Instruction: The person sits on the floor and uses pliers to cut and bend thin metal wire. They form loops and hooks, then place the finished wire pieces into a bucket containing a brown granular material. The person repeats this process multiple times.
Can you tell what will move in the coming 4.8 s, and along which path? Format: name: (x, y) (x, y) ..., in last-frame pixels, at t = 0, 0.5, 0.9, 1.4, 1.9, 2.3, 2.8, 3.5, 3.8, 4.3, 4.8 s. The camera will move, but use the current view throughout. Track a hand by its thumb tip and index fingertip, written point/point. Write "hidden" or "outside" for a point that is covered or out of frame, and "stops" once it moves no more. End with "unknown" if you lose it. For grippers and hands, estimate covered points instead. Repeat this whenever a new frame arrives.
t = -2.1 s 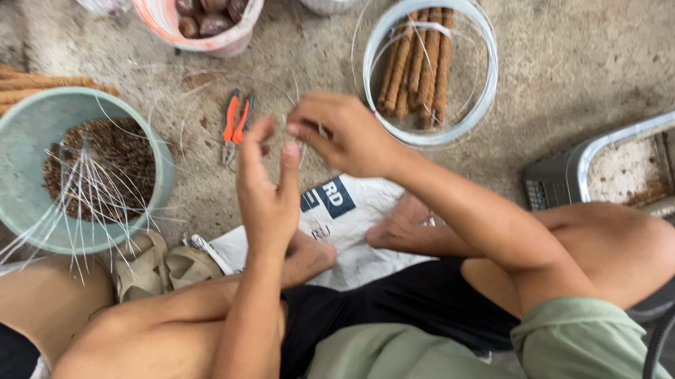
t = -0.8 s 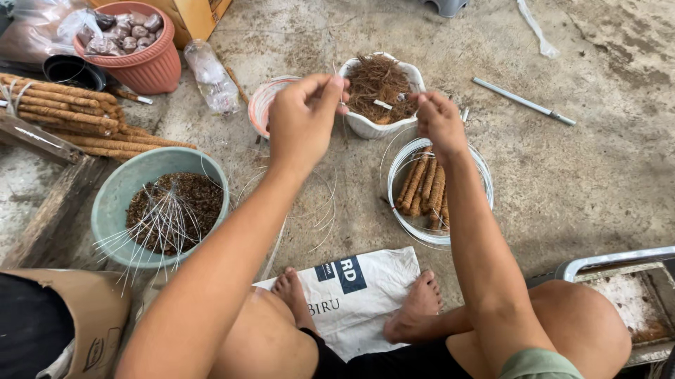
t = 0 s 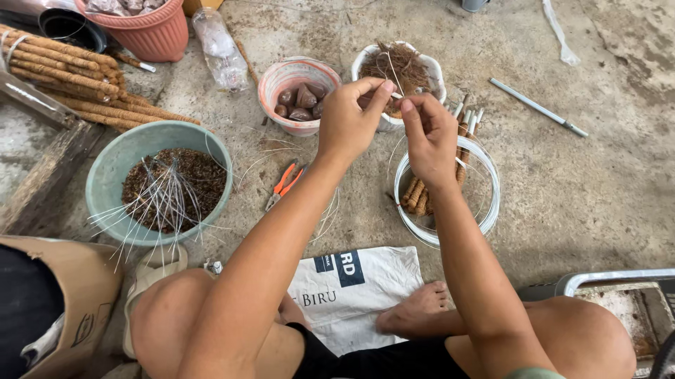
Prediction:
thin metal wire piece: (399, 95) (390, 105) (391, 104) (391, 106) (379, 113) (382, 114) (379, 115) (380, 118) (379, 125) (377, 141) (407, 109)
left hand: (392, 87)/(389, 89) (388, 102)/(384, 103) (390, 111)/(390, 99) (386, 115)/(388, 103) (382, 94)/(383, 74) (380, 94)/(381, 86) (378, 97)/(377, 92) (374, 100)/(373, 108) (373, 98)/(376, 105) (385, 127)/(380, 124) (398, 115)/(394, 108)
right hand: (406, 103)/(399, 108) (391, 114)/(390, 119) (392, 111)/(382, 108) (396, 117)/(386, 122) (384, 121)/(374, 128) (384, 122)/(375, 126) (383, 122)/(371, 127) (386, 124)/(377, 129) (382, 131)/(372, 139) (368, 145)/(363, 155) (419, 109)/(409, 114)

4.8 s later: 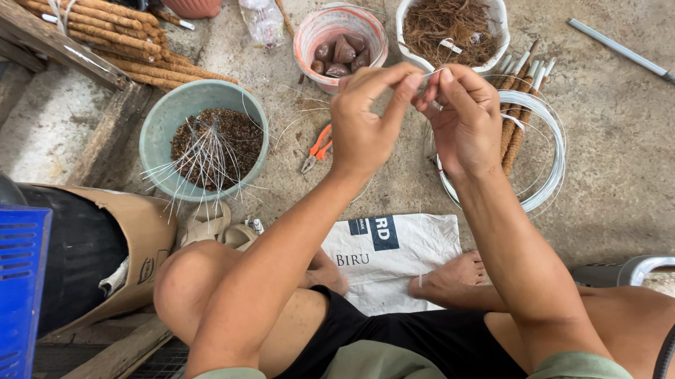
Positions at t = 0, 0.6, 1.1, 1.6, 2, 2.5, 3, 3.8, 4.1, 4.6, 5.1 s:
thin metal wire piece: (431, 76) (393, 113) (436, 86) (421, 93) (393, 115) (415, 92) (418, 93) (407, 92) (396, 94) (387, 115) (397, 109)
left hand: (416, 85)/(414, 75) (410, 95)/(403, 92) (434, 97)/(434, 83) (412, 83)/(417, 81) (404, 104)/(395, 100) (399, 111)/(411, 92) (401, 99)/(402, 98) (398, 89)/(403, 100) (389, 86)/(396, 90) (387, 110)/(390, 112) (395, 116)/(393, 117)
right hand: (448, 76)/(435, 82) (398, 123)/(393, 136) (447, 84)/(436, 81) (433, 99)/(419, 109) (396, 121)/(389, 133) (424, 95)/(410, 97) (430, 95)/(419, 107) (413, 99)/(398, 104) (405, 105)/(392, 110) (399, 121)/(389, 131) (394, 125)/(387, 141)

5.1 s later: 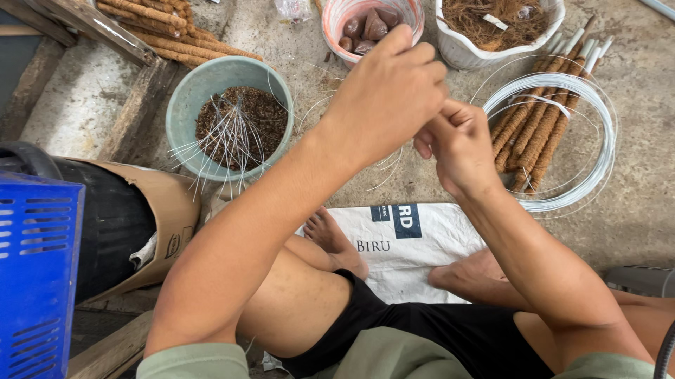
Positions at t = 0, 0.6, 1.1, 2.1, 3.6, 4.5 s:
thin metal wire piece: (426, 87) (440, 78) (400, 125) (425, 97) (407, 116) (402, 114)
left hand: (424, 96)/(422, 97) (430, 91)/(428, 79) (402, 119)/(404, 121) (421, 108)/(420, 98) (405, 116)/(409, 108) (396, 117)/(396, 104)
right hand: (422, 105)/(414, 122) (455, 82)/(443, 84) (410, 130)/(406, 145) (431, 99)/(419, 105) (418, 122)/(411, 132) (411, 120)/(406, 135)

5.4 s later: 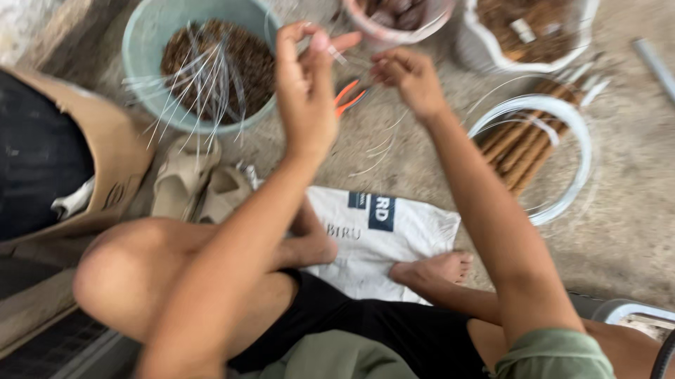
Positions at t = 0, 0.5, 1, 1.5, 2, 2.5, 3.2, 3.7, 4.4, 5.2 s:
thin metal wire piece: (346, 59) (306, 70) (323, 73) (349, 60) (424, 72) (433, 72) (439, 76) (443, 77) (448, 80) (462, 88)
orange-handled pliers: (348, 97) (329, 89) (341, 109) (431, 59) (501, 93) (488, 137) (473, 120) (477, 122) (461, 132) (491, 126)
left hand: (318, 45)/(317, 35) (305, 75)/(310, 75) (321, 77)/(334, 83) (346, 69)/(360, 77) (416, 79)/(433, 83) (427, 76)/(440, 91) (436, 88)/(440, 103) (439, 85)/(456, 72) (442, 84)/(459, 81) (457, 93)/(460, 88)
right hand: (383, 61)/(373, 60) (346, 92)/(322, 71) (334, 115)/(341, 109) (411, 92)/(418, 69) (483, 118)/(491, 116) (475, 147)/(481, 137) (462, 143)/(487, 130) (468, 138)/(487, 132) (439, 148)/(440, 138) (482, 142)/(503, 113)

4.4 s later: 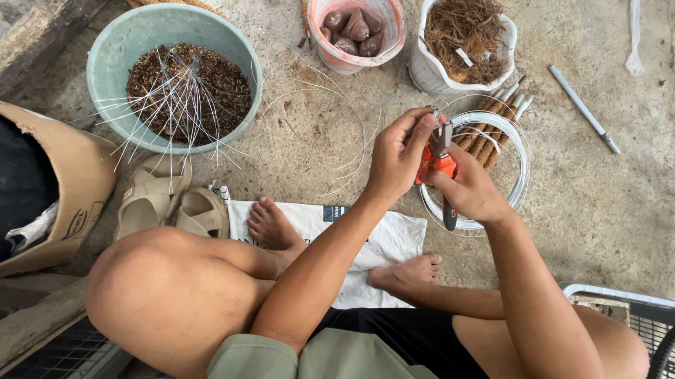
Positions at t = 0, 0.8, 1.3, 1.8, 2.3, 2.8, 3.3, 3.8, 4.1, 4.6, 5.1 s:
thin metal wire piece: (436, 116) (445, 123) (449, 129) (450, 135) (456, 159) (454, 179) (452, 177) (450, 180) (450, 180) (451, 181) (450, 170)
orange-handled pliers: (443, 160) (467, 155) (468, 157) (472, 162) (470, 159) (470, 162) (471, 162) (469, 162) (468, 163) (473, 172) (469, 173)
left hand: (433, 119)/(443, 117) (444, 127)/(441, 122) (448, 133)/(445, 130) (444, 134)/(448, 142) (447, 156)/(445, 181) (444, 174)/(438, 195) (443, 173)/(437, 195) (441, 179)/(434, 198) (438, 181)/(432, 197) (441, 182)/(435, 196) (441, 167)/(439, 188)
right hand: (426, 175)/(424, 166) (461, 168)/(475, 144) (446, 160)/(471, 166) (445, 167)/(463, 129) (457, 164)/(465, 128) (460, 161)/(463, 120) (454, 152)/(464, 124) (446, 151)/(461, 133) (443, 154)/(457, 134) (448, 160)/(470, 149) (460, 175)/(473, 163)

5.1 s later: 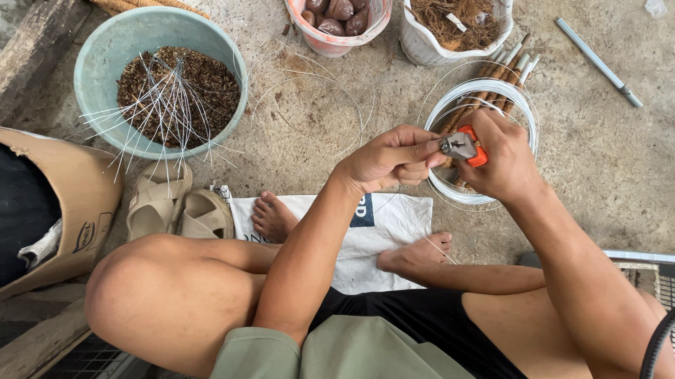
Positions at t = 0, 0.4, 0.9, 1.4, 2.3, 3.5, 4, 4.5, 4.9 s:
thin metal wire piece: (442, 146) (453, 106) (461, 131) (464, 118) (464, 120) (464, 119) (466, 114) stops
orange-handled pliers: (466, 146) (472, 133) (488, 120) (489, 138) (486, 134) stops
left hand: (431, 144)/(432, 167) (445, 115)/(454, 112) (444, 130)/(454, 147) (458, 122)/(457, 118) (461, 130)/(459, 121) (463, 128)/(457, 123) (461, 122)/(464, 117) (460, 122)/(470, 131) (462, 128)/(464, 120)
right hand: (457, 149)/(469, 136) (444, 135)/(459, 109) (479, 120)/(485, 71) (468, 140)/(502, 98) (482, 142)/(498, 126) (485, 140)/(499, 140) (476, 141)/(512, 97) (474, 138)/(497, 110) (478, 143)/(495, 101)

